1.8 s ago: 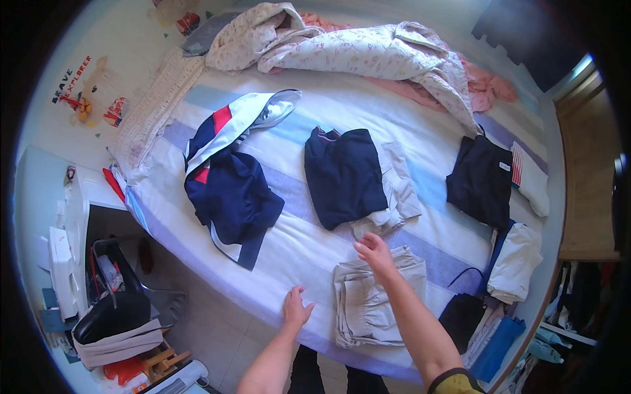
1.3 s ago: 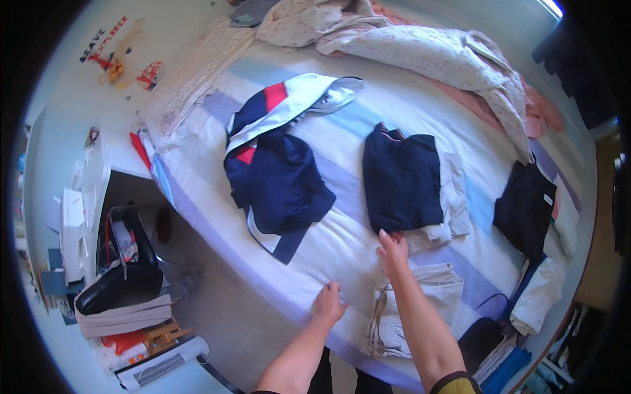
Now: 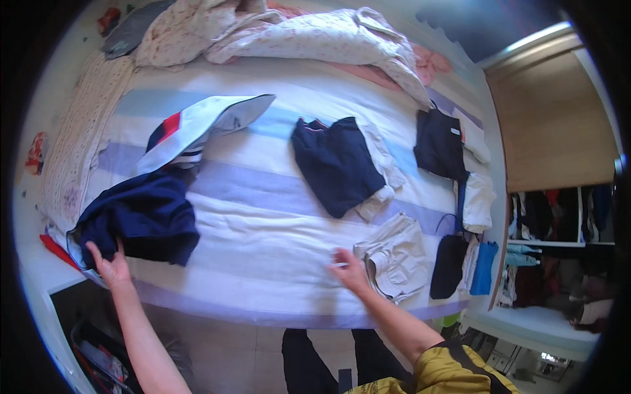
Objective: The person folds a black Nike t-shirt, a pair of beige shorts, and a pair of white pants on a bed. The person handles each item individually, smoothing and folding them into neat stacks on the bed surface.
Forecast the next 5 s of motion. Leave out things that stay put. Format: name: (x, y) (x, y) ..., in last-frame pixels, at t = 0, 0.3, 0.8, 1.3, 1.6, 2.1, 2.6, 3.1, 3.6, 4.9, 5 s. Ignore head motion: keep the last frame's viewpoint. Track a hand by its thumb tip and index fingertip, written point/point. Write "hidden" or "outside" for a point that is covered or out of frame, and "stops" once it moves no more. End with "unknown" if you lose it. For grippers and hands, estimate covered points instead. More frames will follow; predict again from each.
folded beige shorts: (393, 258) (393, 258) (389, 259) (423, 224) (428, 222) stops
white pants: (383, 169) (383, 169) (383, 169) (383, 169) (383, 169) (383, 169) (383, 169) (358, 167) (342, 207) (355, 249) (371, 267)
dark navy shirt with striped trim: (335, 164) (335, 164) (335, 164) (335, 164) (336, 165) (312, 196) (249, 251) (265, 178) (255, 179) stops
left hand: (88, 243)/(95, 231) (202, 278)/(203, 273) (379, 285)/(366, 277) (401, 262)/(384, 249) (342, 278)/(330, 272) (311, 237)/(293, 228) (220, 285)/(215, 276) (238, 192)/(203, 166) (302, 272)/(291, 263) (232, 354)/(218, 339) (219, 369)/(205, 354)
right hand: (327, 267)/(334, 250) (415, 274)/(433, 263) (405, 264)/(407, 253) (436, 209)/(443, 196) (357, 183)/(368, 173) (309, 260)/(308, 260) (378, 190)/(390, 180) (365, 181)/(372, 177) (337, 290)/(333, 283) (481, 157)/(475, 151) (499, 179)/(493, 175)

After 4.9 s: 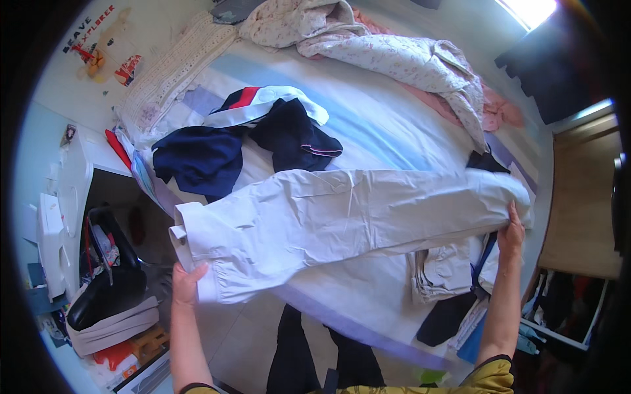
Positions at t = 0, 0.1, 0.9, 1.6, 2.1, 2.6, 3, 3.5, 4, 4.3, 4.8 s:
white pants: (340, 219) (343, 234) (261, 281) (226, 339) (196, 370) (136, 391) hidden outside (223, 390) outside hidden
left hand: (207, 267)/(205, 251) (189, 271)/(187, 256) (145, 374)/(140, 345) outside outside unknown
right hand: (511, 205)/(507, 199) (525, 236)/(521, 232) (411, 336)/(411, 326) outside outside unknown

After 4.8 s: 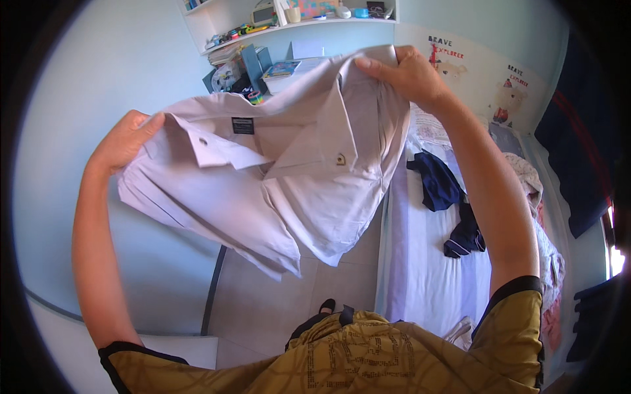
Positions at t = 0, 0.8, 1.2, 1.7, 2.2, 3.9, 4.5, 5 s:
white pants: (281, 167) (313, 194) (312, 181) (317, 197) (314, 211) (225, 116) (227, 157) (345, 208)
left hand: (160, 114)/(151, 135) (265, 140)/(272, 148) (292, 129)/(284, 113) (292, 126)/(294, 103) (287, 121)/(294, 103) unknown
right hand: (353, 67)/(363, 69) (298, 124)/(317, 132) (291, 141)/(306, 144) (308, 153)/(304, 125) (293, 166)/(299, 117) (337, 269)/(341, 257) (379, 269)/(383, 263) (414, 309)/(416, 309)

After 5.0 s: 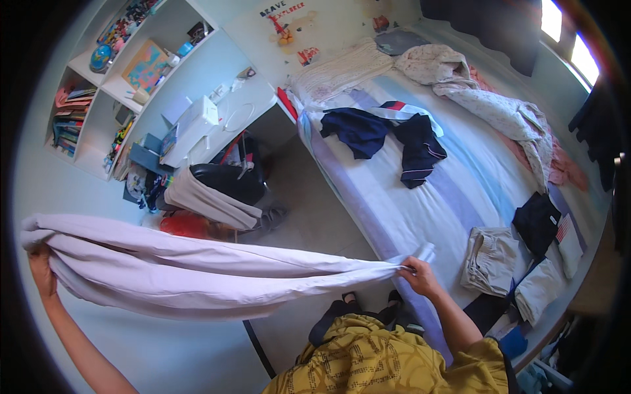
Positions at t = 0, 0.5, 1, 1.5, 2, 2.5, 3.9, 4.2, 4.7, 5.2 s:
folded beige shorts: (491, 260) (491, 260) (491, 260) (491, 260) (491, 260) (491, 260) (491, 260) (491, 259) (494, 262) (499, 235)
white pants: (207, 271) (319, 227) (371, 215) (401, 204) (380, 179) (393, 181) (411, 209) stops
dark navy shirt with striped trim: (419, 149) (419, 149) (419, 149) (419, 149) (421, 133) (413, 120) stops
navy, white and red jacket: (363, 126) (363, 126) (363, 126) (363, 126) (363, 126) (360, 123) (360, 110) stops
left hand: (45, 241)/(42, 226) (204, 184)/(197, 170) (295, 145)/(296, 143) (349, 169)/(346, 167) (342, 173)/(341, 174) (336, 181)/(336, 180) (376, 227)/(390, 222) (428, 242)/(437, 232) (482, 247)/(483, 233) (479, 218)/(482, 204)
right hand: (399, 272)/(402, 269) (446, 305)/(448, 304) (462, 302)/(463, 300) (427, 218)/(439, 214) (419, 141)/(425, 140) (369, 116)/(370, 122) (460, 292)/(458, 301) (480, 282)/(477, 286) (479, 282)/(481, 286) (498, 256)/(507, 262)

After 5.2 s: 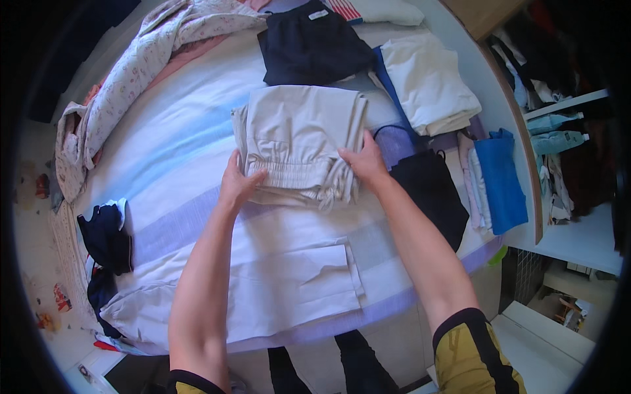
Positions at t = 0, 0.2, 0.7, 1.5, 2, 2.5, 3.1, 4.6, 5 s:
white pants: (246, 298) (246, 298) (238, 299) (269, 294) (254, 288) (255, 294) (247, 301) (279, 298) (259, 306)
left hand: (260, 172)/(241, 155) (278, 221)/(266, 195) (318, 276)/(318, 258) (324, 253)/(320, 249) (349, 243)/(335, 242) (349, 246)/(339, 236) (342, 294)/(342, 270) (259, 286)/(252, 270) (227, 285)/(222, 275)
right hand: (341, 150)/(357, 132) (366, 191)/(378, 175) (339, 304)/(352, 295) (344, 292)/(352, 291) (365, 292)/(373, 296) (367, 296)/(375, 296) (355, 264)/(371, 259) (405, 269)/(407, 268) (407, 267)/(408, 264)

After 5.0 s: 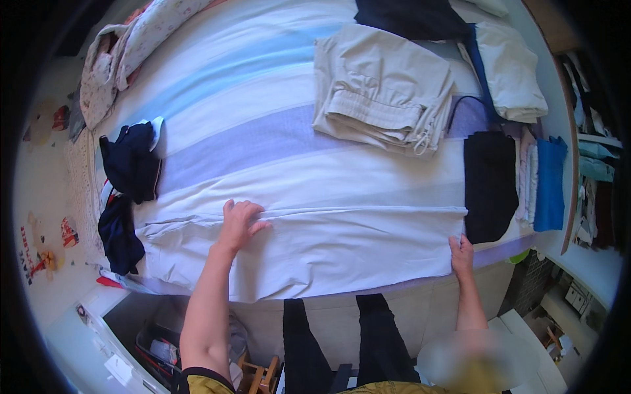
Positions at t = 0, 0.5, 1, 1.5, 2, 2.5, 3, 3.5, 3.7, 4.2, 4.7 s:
white pants: (301, 251) (295, 250) (278, 249) (264, 251) (168, 286) (198, 250) (182, 257) (190, 253) (192, 254) (190, 262) (190, 260)
left hand: (265, 224)/(261, 212) (273, 225)/(263, 215) (272, 210)/(261, 200) (296, 257)/(284, 238) (313, 252)/(314, 228) (299, 254)/(303, 234) (278, 270)/(291, 256) (311, 284)/(314, 277) (302, 285)/(307, 280) (295, 289)/(295, 283) (294, 287)/(293, 285)
right hand: (450, 237)/(450, 235) (453, 237)/(452, 233) (456, 235)/(456, 234) (491, 250)/(486, 239) (188, 307)/(186, 279) (161, 252)/(163, 242) (218, 217)/(217, 202) (275, 221)/(270, 203) (277, 213)/(283, 205) (264, 221)/(270, 211) (272, 220)/(272, 227)

